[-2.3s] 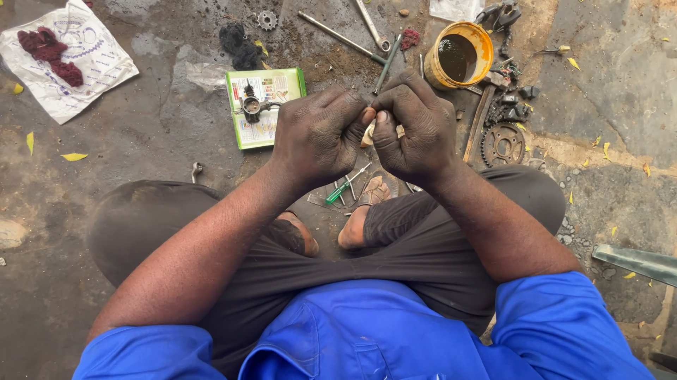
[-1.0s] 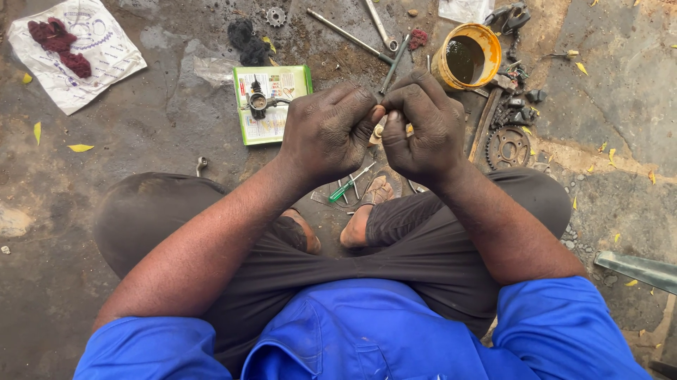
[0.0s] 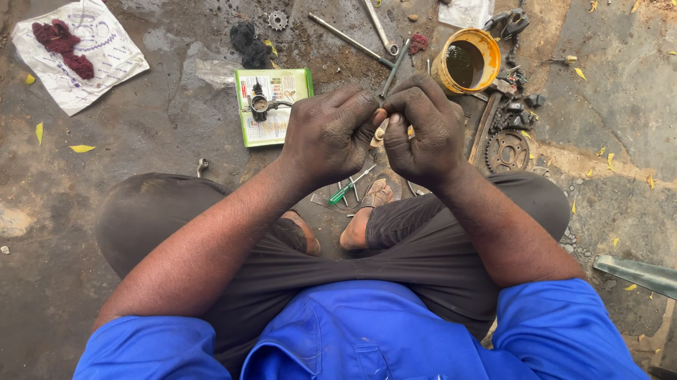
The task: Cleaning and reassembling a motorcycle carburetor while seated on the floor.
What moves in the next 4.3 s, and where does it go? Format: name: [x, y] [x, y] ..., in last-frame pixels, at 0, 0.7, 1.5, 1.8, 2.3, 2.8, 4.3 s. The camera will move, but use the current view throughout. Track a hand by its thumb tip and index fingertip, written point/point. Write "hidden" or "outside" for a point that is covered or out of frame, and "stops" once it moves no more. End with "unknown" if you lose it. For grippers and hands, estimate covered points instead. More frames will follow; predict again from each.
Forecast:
left hand: [387, 115]/[374, 113] [385, 113]/[373, 113] [387, 114]/[378, 100] [386, 113]/[377, 105] [388, 115]/[374, 111] stops

